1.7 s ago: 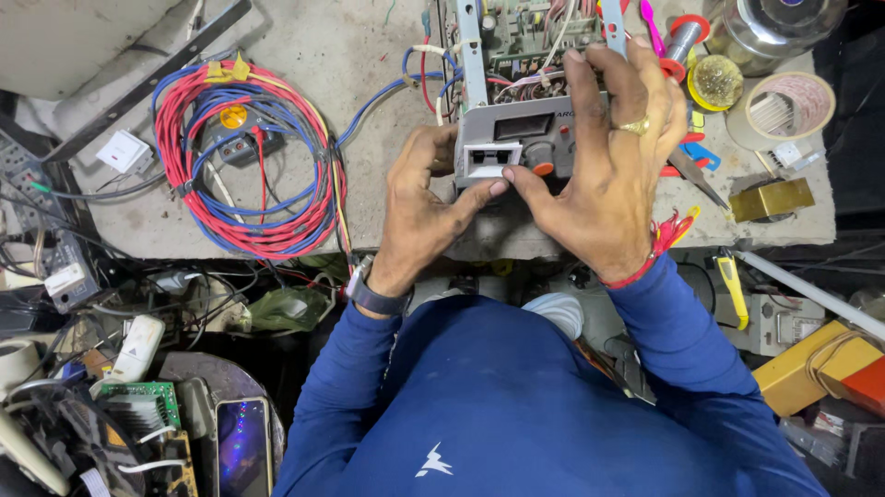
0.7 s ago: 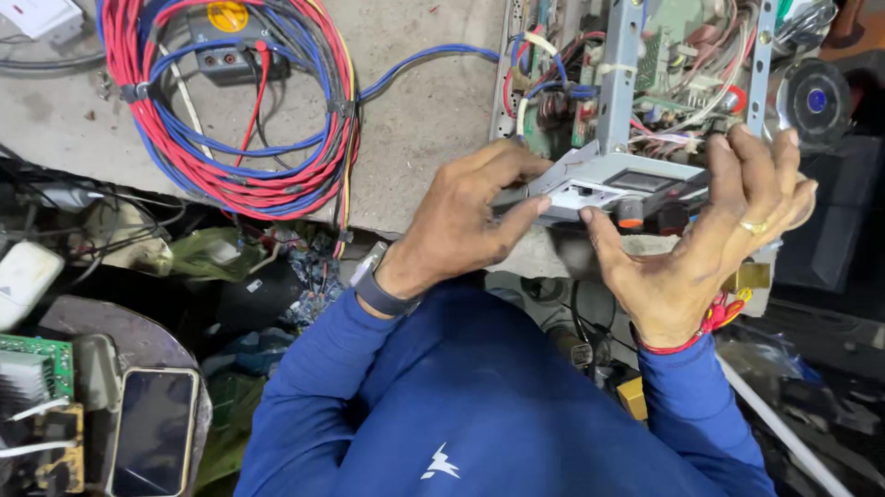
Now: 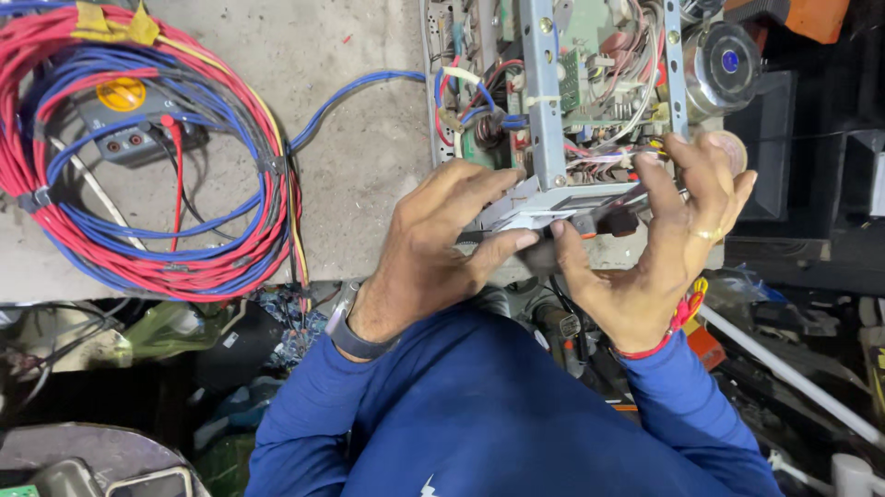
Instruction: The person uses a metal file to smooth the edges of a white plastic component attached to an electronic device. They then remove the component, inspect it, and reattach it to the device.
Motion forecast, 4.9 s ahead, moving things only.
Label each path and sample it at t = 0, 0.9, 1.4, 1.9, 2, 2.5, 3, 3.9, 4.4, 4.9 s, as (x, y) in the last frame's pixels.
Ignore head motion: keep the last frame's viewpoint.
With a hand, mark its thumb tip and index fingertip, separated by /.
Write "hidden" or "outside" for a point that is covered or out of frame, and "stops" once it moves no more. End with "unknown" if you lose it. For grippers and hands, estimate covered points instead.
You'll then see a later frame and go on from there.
white square switch housing with black interior: (534, 220) (533, 214) (520, 237) (529, 251) (540, 256) stops
left hand: (524, 239)/(511, 177) (520, 227)/(503, 179) (489, 248)/(481, 223) (490, 272)/(476, 224) (498, 268)/(480, 212) (526, 221)/(517, 193) (487, 190)/(505, 146) (515, 171)/(541, 110) (508, 145)/(533, 87) (466, 166)/(509, 126)
right hand: (563, 223)/(646, 162) (561, 228)/(648, 168) (543, 243)/(642, 199) (572, 326)/(706, 329) (563, 350)/(654, 346) (478, 349)/(490, 327) (479, 337)/(492, 315) (475, 335)/(486, 316) (479, 335)/(490, 318) (479, 331)/(484, 323)

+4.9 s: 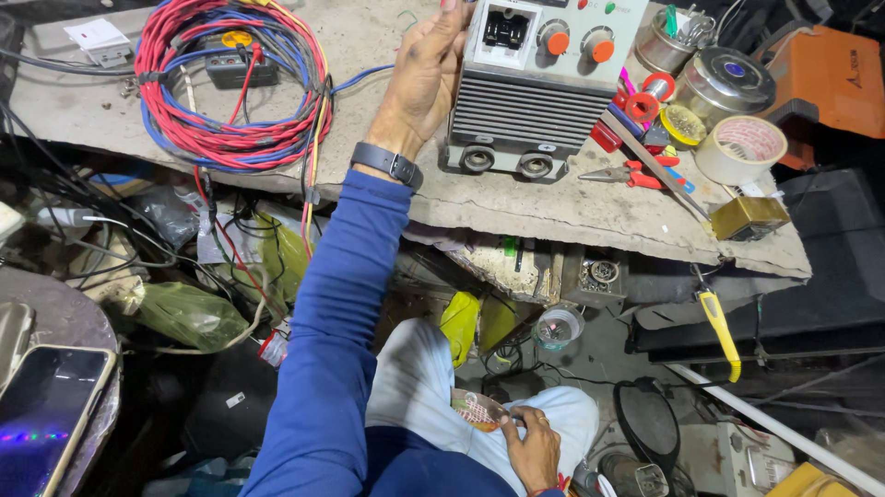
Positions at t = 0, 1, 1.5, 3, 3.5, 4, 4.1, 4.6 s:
left hand: (451, 6)/(489, 3) (530, 72)/(528, 30) (527, 91)/(522, 41) (493, 70)/(503, 28) unknown
right hand: (505, 418)/(513, 414) (495, 410)/(503, 406) (498, 412)/(507, 407) (507, 416)/(515, 414) (504, 422)/(515, 420) (497, 427)/(508, 425) (497, 422)/(507, 420) (532, 160)/(590, 106)

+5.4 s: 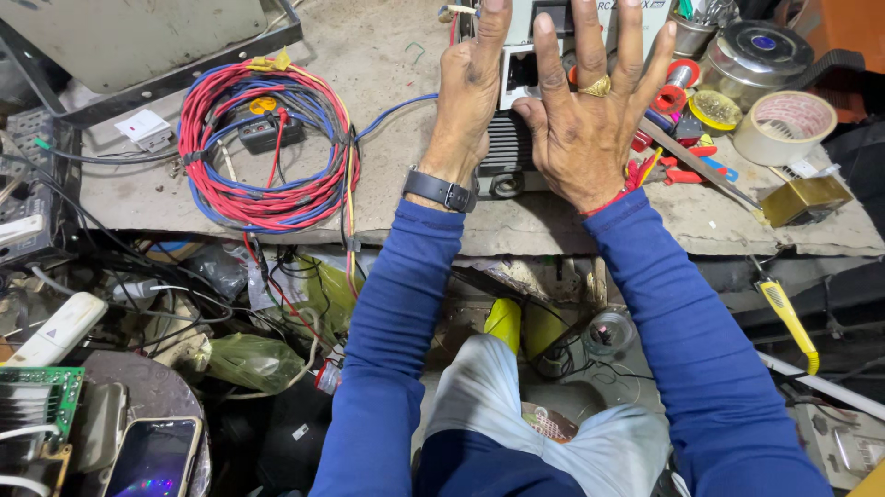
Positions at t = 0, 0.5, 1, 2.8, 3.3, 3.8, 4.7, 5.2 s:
white square switch housing with black interior: (521, 75) (535, 78) (516, 76) (647, 185) stops
white rocker switch: (145, 130) (145, 130) (145, 130) (245, 136) (572, 187) (594, 197) (528, 70) (511, 67)
left hand: (492, 14)/(511, 70) (561, 42)/(553, 55) (547, 46)/(551, 68) (253, 124)/(193, 107) (560, 215)/(564, 202) (550, 212)/(536, 137) (476, 41)/(466, 22) (496, 88)/(496, 49)
right hand: (518, 100)/(537, 26) (519, 101)/(598, 22) (513, 107)/(569, 24) (667, 205)/(718, 173) (576, 214)/(587, 177) (637, 198)/(607, 181) (517, 96)/(559, 68) (524, 107)/(540, 44)

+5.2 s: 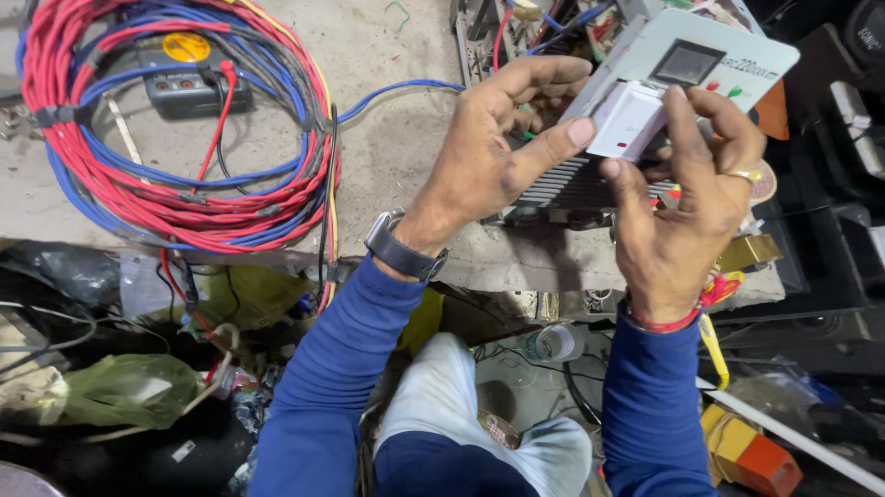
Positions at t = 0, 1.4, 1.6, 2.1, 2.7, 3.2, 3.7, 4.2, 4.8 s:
white square switch housing with black interior: (638, 231) (638, 231) (638, 231) (664, 226) (677, 222) stops
white rocker switch: (626, 121) (616, 105) (625, 107) (631, 112) (662, 97) (675, 109) (659, 92) (671, 84) (682, 80)
left hand: (581, 132)/(580, 69) (637, 107)/(605, 56) (657, 114)/(620, 83) (654, 138)/(634, 98) (692, 131)/(680, 78) (695, 138)/(658, 79) (684, 111)/(644, 54) (692, 106)/(648, 55) (692, 92)/(659, 39)
right hand: (598, 158)/(665, 98) (640, 132)/(675, 96) (632, 147)/(677, 102) (676, 221)/(738, 202) (765, 228)/(785, 216) (716, 227)/(753, 204) (763, 188)/(791, 174) (703, 98)/(751, 58) (703, 101)/(748, 68)

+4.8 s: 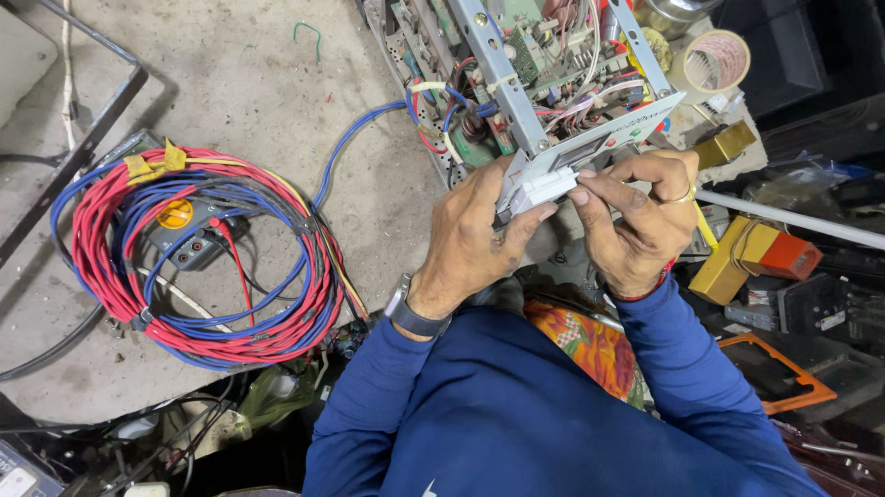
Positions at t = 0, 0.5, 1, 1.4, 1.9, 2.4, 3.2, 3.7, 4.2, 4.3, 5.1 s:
white rocker switch: (543, 189) (540, 181) (537, 173) (537, 180) (549, 171) (538, 179) (544, 170) (554, 163) (557, 162) (556, 162) (569, 170)
left hand: (549, 208)/(519, 157) (547, 205)/(511, 148) (535, 208)/(488, 144) (546, 202)/(505, 140) (541, 202)/(493, 148) (543, 200)/(496, 143) (556, 189)/(515, 138) (569, 183)/(525, 130) (562, 182)/(525, 128) (563, 184)/(527, 132) (538, 175)/(534, 136)
right hand: (568, 187)/(588, 175) (567, 185)/(589, 167) (565, 182)/(582, 159) (554, 188)/(589, 155) (561, 181)/(608, 156) (553, 187)/(598, 163) (557, 180)/(601, 152) (569, 172)/(610, 147) (570, 173)/(600, 154) (570, 174)/(600, 155) (588, 169)/(614, 146)

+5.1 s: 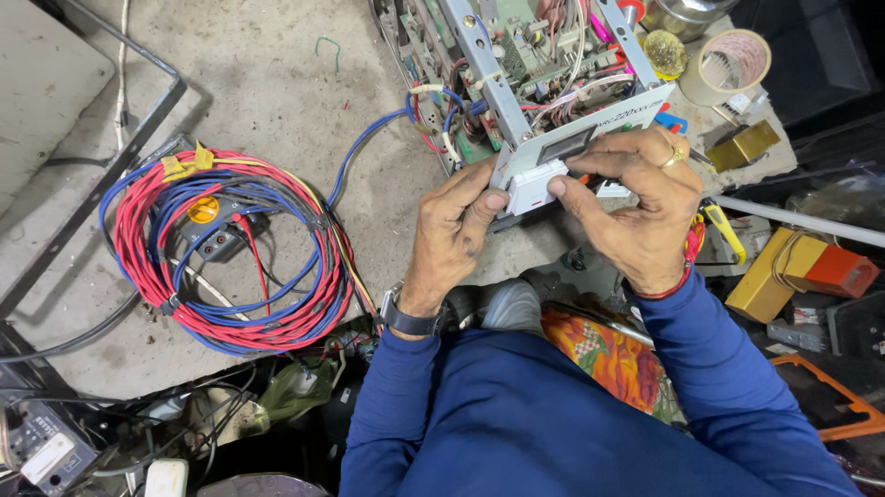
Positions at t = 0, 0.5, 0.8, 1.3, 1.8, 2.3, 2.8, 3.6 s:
left hand: (506, 190)/(505, 153) (492, 168)/(515, 164) (506, 175)/(517, 159) (495, 171)/(476, 168) (508, 164)/(505, 139) (505, 169)/(496, 151) (499, 178)/(468, 185) (505, 173)/(489, 169)
right hand: (553, 184)/(575, 162) (554, 183)/(582, 162) (556, 184)/(588, 164) (538, 203)/(686, 139) (519, 262)/(560, 229) (495, 274)/(559, 203) (492, 256)/(563, 176) (500, 251)/(547, 191)

